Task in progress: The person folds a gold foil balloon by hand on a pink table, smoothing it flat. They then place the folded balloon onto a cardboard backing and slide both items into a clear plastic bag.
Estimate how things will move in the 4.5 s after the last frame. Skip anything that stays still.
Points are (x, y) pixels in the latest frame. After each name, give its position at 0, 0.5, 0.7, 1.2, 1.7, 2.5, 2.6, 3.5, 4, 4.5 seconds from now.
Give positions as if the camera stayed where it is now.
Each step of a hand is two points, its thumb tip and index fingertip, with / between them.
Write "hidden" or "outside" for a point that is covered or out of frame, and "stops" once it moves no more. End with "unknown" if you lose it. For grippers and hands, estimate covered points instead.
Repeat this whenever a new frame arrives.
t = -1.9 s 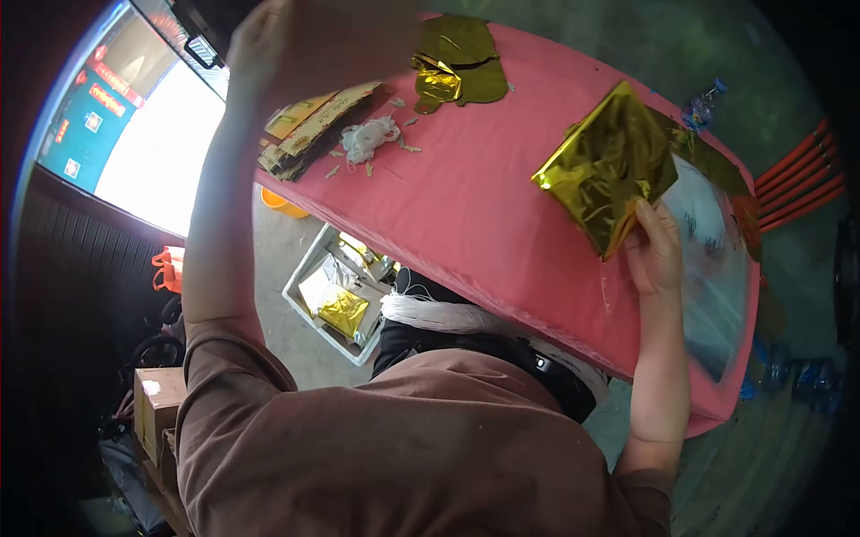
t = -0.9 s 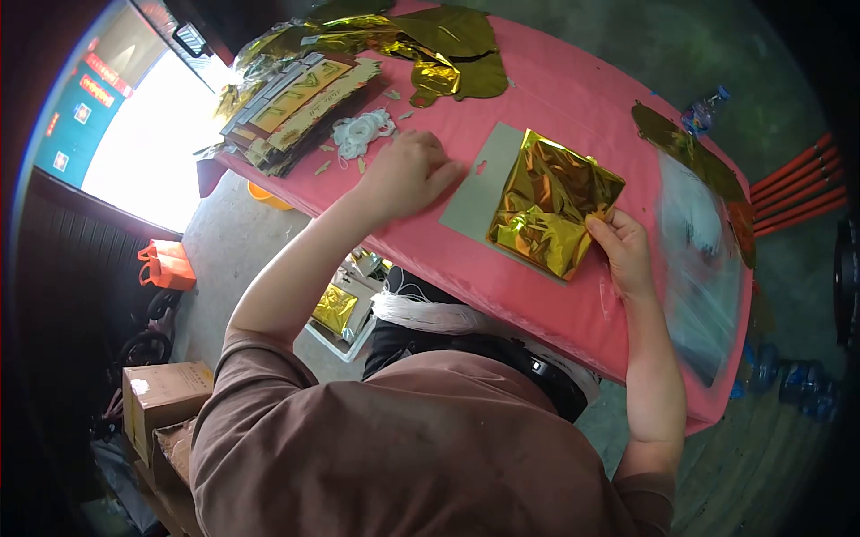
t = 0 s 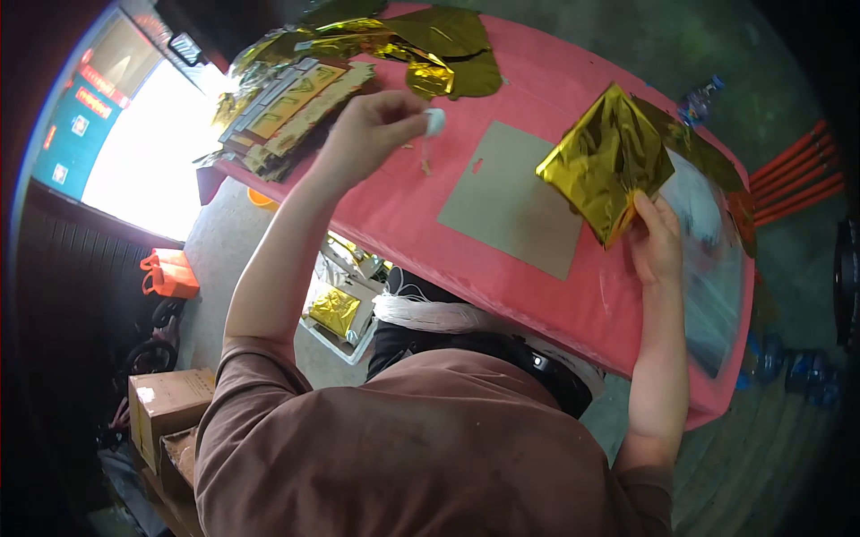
folded gold foil balloon: (606, 164) (609, 165) (566, 176) (544, 192) (544, 199) (541, 199) (541, 198) (531, 196) stops
small white ribbon coil: (434, 122) (533, 192) hidden hidden hidden hidden hidden hidden hidden hidden
left hand: (428, 124)/(427, 121) (516, 181)/(514, 173) (473, 158)/(477, 152) (531, 200)/(547, 173) (534, 217)/(551, 182) (538, 210)/(553, 178) (537, 209)/(552, 177) (540, 155)/(547, 146) (559, 161)/(562, 156) (551, 164)/(558, 158)
right hand: (637, 196)/(626, 185) (641, 198)/(633, 195) (605, 199)/(599, 202) (567, 194)/(568, 201) (578, 195)/(578, 201) (550, 229)/(569, 177) unknown

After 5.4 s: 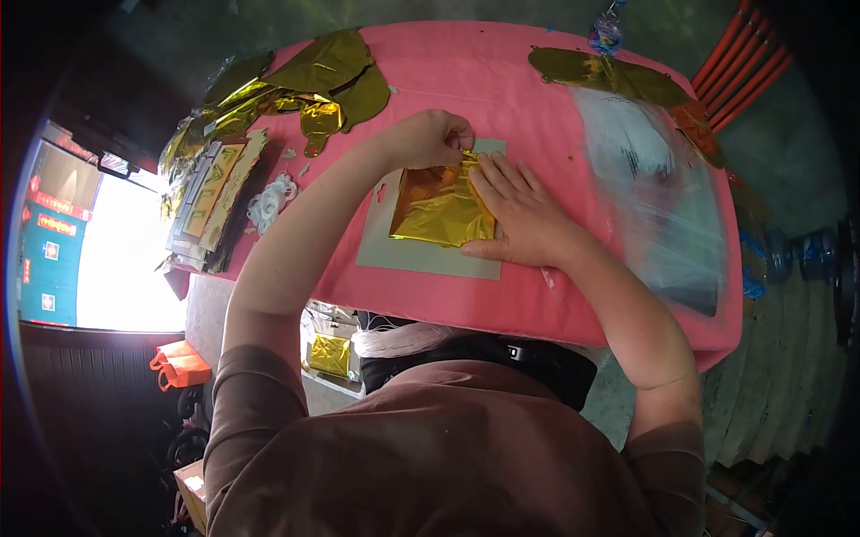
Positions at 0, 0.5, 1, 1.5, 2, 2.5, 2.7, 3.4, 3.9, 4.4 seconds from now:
left hand: (454, 162)/(460, 149) (454, 161)/(461, 147) (452, 157)/(459, 151) (459, 162)/(456, 157) (455, 160)/(460, 155) (452, 155)/(461, 149) (451, 156)/(462, 149) (454, 157)/(460, 152) (456, 158)/(454, 155) (450, 156)/(440, 148)

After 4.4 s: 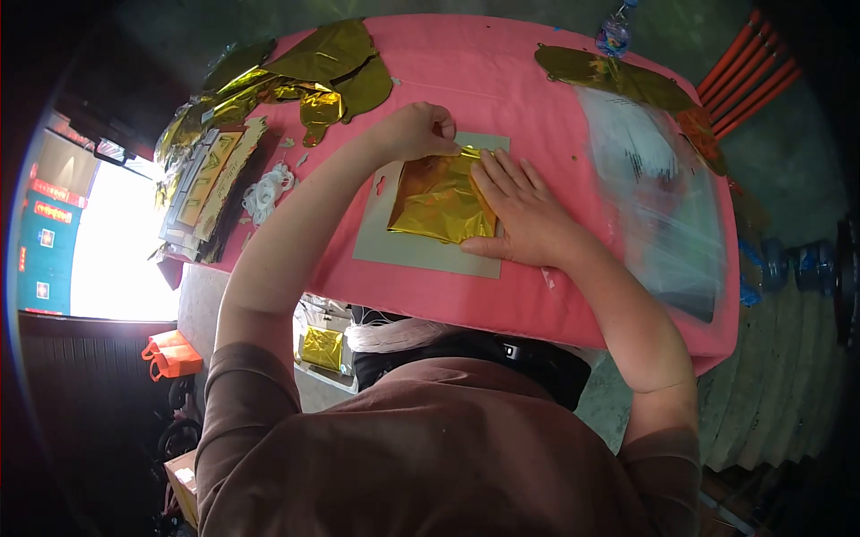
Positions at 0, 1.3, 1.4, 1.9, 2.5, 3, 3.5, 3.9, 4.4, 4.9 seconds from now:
folded gold foil balloon: (443, 196) (444, 190) (443, 189) (447, 193) (450, 195) (454, 183) (472, 188) (473, 200) stops
left hand: (452, 150)/(442, 142) (420, 155)/(405, 162) (423, 158)/(407, 166) (417, 163)/(407, 169) (396, 191)/(388, 168) (403, 200)/(400, 187) (440, 165)/(446, 159) (444, 191)/(460, 175) (445, 206)/(460, 194) (451, 212)/(458, 196)

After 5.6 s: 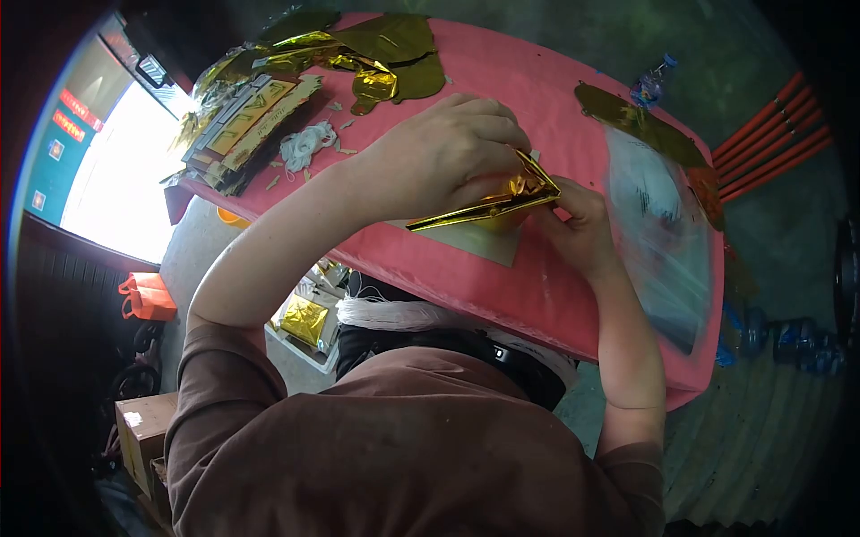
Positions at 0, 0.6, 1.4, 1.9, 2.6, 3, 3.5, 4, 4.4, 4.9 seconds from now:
folded gold foil balloon: (503, 196) (489, 199) (483, 205) (493, 170) (473, 185) (476, 186) (473, 191) (473, 185) (475, 176) (483, 182)
left hand: (503, 186)/(513, 168) (495, 174)/(503, 159) (485, 152)/(498, 137) (524, 128)/(534, 109) (495, 150)/(506, 137) (493, 154)/(505, 135) (496, 150)/(508, 126) (471, 160)/(474, 143) (506, 237)/(509, 201) (485, 231)/(490, 215)
right hand: (534, 205)/(528, 190) (527, 209)/(518, 193) (524, 204)/(519, 205) (538, 174)/(537, 179) (510, 183)/(515, 177) (513, 189)/(533, 165) (496, 182)/(509, 147) stops

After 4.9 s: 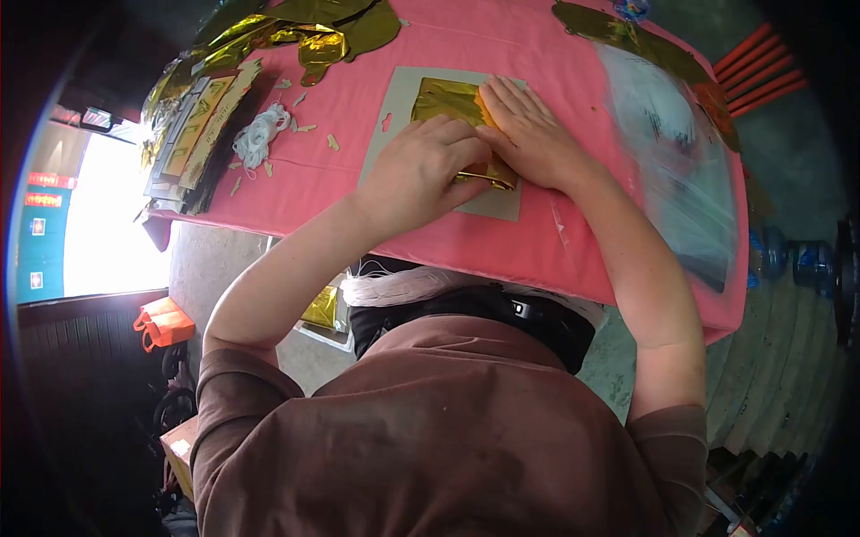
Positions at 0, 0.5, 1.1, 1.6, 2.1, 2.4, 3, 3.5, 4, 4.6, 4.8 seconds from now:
folded gold foil balloon: (464, 129) (462, 128) (463, 133) (466, 134) (499, 141) (503, 143) (496, 136) stops
clear plastic bag: hidden hidden hidden hidden hidden hidden hidden (696, 201) (698, 197) (717, 162) (623, 60)
left hand: (479, 185)/(481, 165) (467, 193)/(486, 183) (450, 153)/(464, 116) (452, 179)/(463, 118) (482, 185)/(494, 124) (499, 190)/(508, 126) (512, 149)/(504, 89) (646, 169)/(649, 160) (659, 169)/(659, 160) (710, 83)/(705, 78) outside

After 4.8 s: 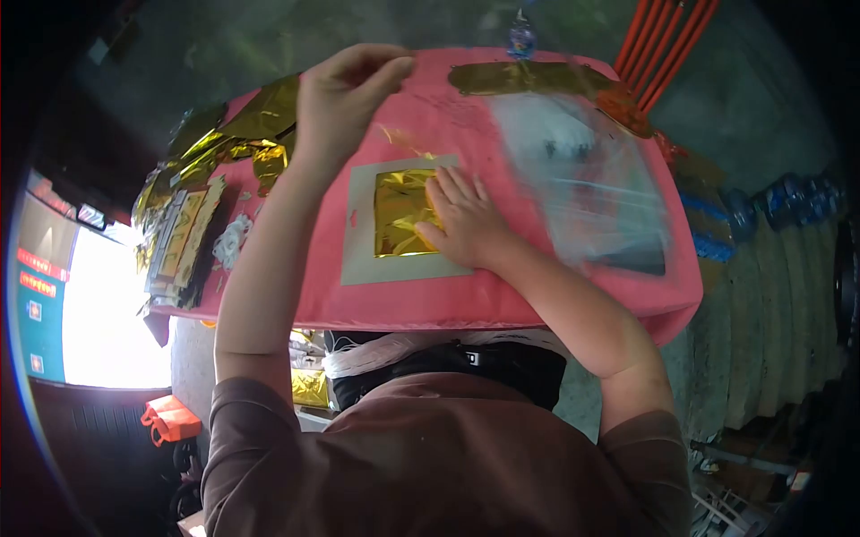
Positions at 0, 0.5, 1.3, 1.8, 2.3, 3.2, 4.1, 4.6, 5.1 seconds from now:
clear plastic bag: (454, 118) (299, 234) (310, 229) (313, 228) (307, 233) (299, 249) stops
left hand: (406, 62)/(408, 58) (292, 285)/(292, 275) (353, 183)/(355, 166) (354, 167)/(348, 157) (347, 184)/(341, 188) (325, 214)/(312, 212) (318, 202)/(318, 191) (331, 213)/(312, 213) (317, 209)/(313, 201)

